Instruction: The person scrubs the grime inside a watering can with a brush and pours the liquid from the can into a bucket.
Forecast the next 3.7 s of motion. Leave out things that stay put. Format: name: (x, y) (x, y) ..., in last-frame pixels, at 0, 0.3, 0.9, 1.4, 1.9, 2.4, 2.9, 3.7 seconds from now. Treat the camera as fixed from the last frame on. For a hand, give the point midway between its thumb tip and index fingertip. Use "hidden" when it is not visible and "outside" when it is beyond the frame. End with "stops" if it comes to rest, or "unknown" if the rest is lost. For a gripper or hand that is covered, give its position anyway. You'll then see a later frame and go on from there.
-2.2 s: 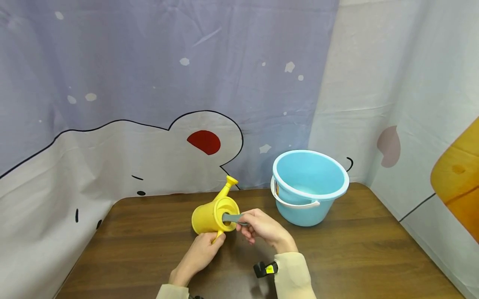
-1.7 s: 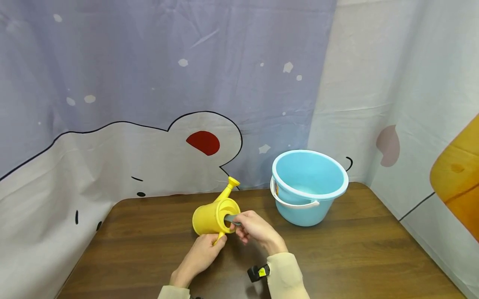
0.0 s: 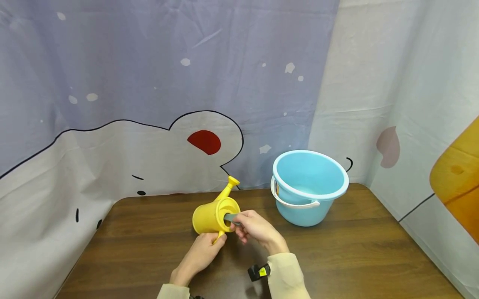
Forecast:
right hand: (233, 224) (230, 223) (229, 225) (238, 223) (236, 215) (231, 217) (234, 216) (238, 225)

